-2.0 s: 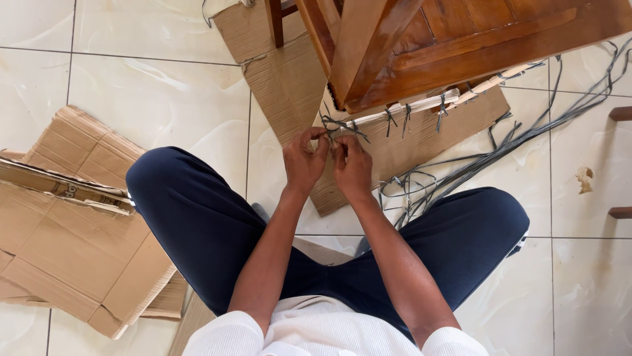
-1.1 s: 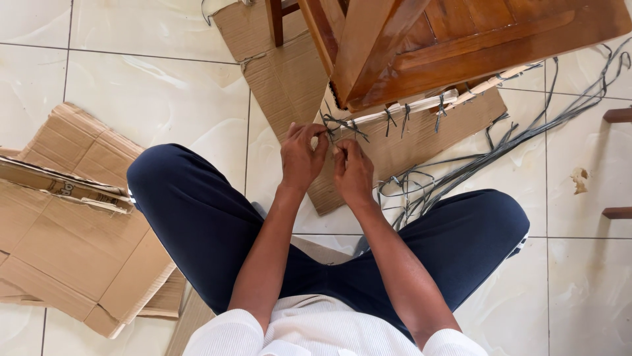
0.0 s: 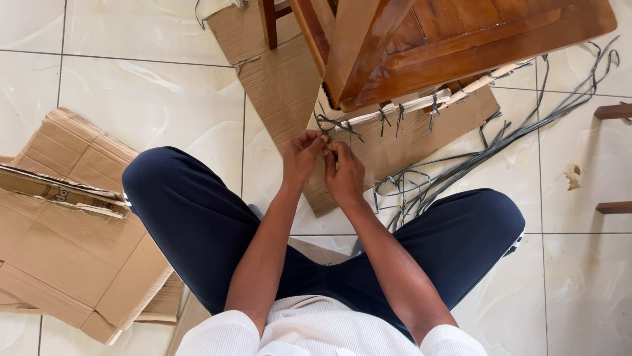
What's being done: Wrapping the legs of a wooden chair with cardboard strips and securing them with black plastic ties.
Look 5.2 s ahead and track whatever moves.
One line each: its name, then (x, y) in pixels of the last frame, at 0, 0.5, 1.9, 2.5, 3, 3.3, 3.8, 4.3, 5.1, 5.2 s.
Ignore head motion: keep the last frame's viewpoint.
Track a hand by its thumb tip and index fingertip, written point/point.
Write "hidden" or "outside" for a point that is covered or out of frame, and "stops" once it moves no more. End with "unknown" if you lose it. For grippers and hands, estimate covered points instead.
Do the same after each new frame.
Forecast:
black plastic tie: hidden hidden (357, 179) (355, 168) (348, 161) (355, 128) (336, 129) (327, 137) (322, 143) (323, 145)
left hand: (323, 138)/(325, 137) (325, 147)/(322, 147) (355, 175)/(347, 176) (349, 165)/(350, 171) (342, 173)/(342, 171) (303, 131)/(306, 126) (310, 109)/(324, 110) (325, 111)/(333, 110) (306, 135)/(306, 128) (307, 138)/(308, 132)
right hand: (328, 152)/(330, 149) (334, 164)/(338, 162) (360, 191)/(357, 188) (363, 165)/(363, 170) (356, 153)/(355, 156) (360, 129)/(361, 131) (339, 124)/(340, 128) (337, 132)/(350, 144) (341, 139)/(343, 142) (341, 143)/(341, 145)

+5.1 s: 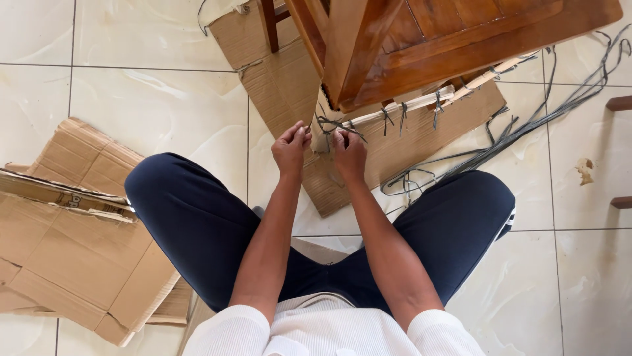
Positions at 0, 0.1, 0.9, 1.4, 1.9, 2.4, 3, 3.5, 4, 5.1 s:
left hand: (302, 129)/(302, 122) (302, 131)/(304, 126) (317, 159)/(320, 155) (313, 153)/(326, 159) (319, 151)/(327, 155) (318, 156)/(314, 159) (300, 137)/(309, 145) (312, 142)/(313, 141) (308, 150)/(308, 142) (301, 138)/(299, 136)
right hand: (336, 131)/(338, 134) (336, 135)/(337, 138) (326, 145)/(327, 152) (322, 143)/(322, 149) (322, 145)/(323, 153) (322, 149)/(326, 151) (317, 148)/(319, 145) (317, 144)/(322, 140) (316, 149)/(317, 145) (329, 154)/(329, 151)

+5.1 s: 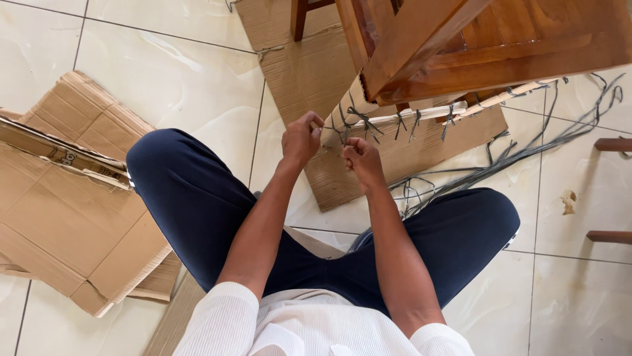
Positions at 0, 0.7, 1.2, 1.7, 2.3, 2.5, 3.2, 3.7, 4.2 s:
left hand: (320, 127)/(318, 125) (329, 132)/(326, 138) (332, 128)/(327, 132) (332, 127)/(328, 131) (331, 129)/(328, 134) (330, 129)/(327, 133) (321, 123)/(331, 134) (329, 125)/(324, 133) (331, 130)/(330, 133)
right hand: (344, 147)/(343, 144) (338, 140)/(336, 133) (336, 140)/(335, 135) (334, 142)/(334, 137) (336, 136)/(339, 137) (335, 136)/(334, 134) stops

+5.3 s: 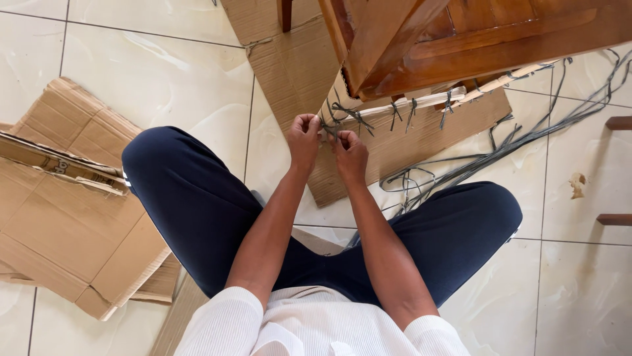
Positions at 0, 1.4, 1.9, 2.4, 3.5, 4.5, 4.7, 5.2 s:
black plastic tie: hidden hidden (403, 173) (370, 157) (338, 158) (331, 138) (331, 145) (332, 146)
left hand: (316, 117)/(317, 119) (320, 130)/(314, 130) (356, 161)/(352, 160) (357, 160)/(350, 169) (339, 147)/(340, 151) (316, 114)/(318, 112) (313, 115)/(315, 113) (320, 113)/(313, 105)
right hand: (332, 135)/(334, 137) (347, 161)/(350, 162) (391, 180)/(394, 179) (360, 170)/(361, 172) (340, 158)/(338, 163) (339, 136)/(338, 128) stops

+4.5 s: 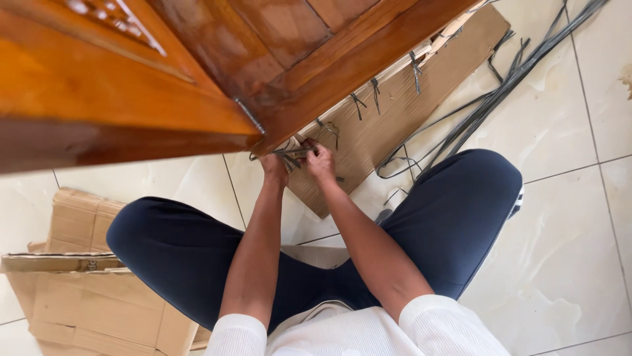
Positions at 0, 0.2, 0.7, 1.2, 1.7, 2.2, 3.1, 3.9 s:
black plastic tie: (299, 153) (304, 158) (304, 160) (298, 145) (292, 177) (285, 184) (291, 172) (297, 181)
left hand: (273, 138)/(276, 132) (272, 138)/(276, 133) (276, 135)/(268, 126) (273, 146)/(276, 146) (275, 160)/(274, 161) (283, 171)/(285, 173) (289, 177)/(292, 176) (291, 173)/(293, 173)
right hand: (308, 147)/(304, 139) (309, 148)/(306, 139) (308, 152)/(303, 144) (312, 145)/(315, 145) (292, 167)/(295, 168) (284, 185)/(285, 184) (289, 172)/(296, 173) (297, 178)/(298, 181)

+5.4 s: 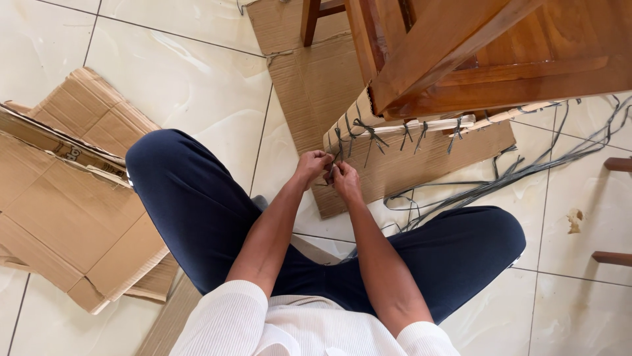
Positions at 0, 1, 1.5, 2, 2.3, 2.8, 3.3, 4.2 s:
black plastic tie: (333, 164) (335, 161) (330, 157) (331, 151) (332, 148) (333, 151) (330, 149) (331, 144)
left hand: (331, 157)/(330, 161) (329, 166)/(332, 168) (320, 161)/(320, 165) (319, 142)/(326, 151) (327, 149)/(328, 151) (326, 155)/(329, 148) (313, 141)/(313, 140) (317, 149)/(318, 146)
right hand: (333, 165)/(326, 168) (337, 158)/(334, 160) (331, 162)/(330, 155) (330, 156)/(335, 157) stops

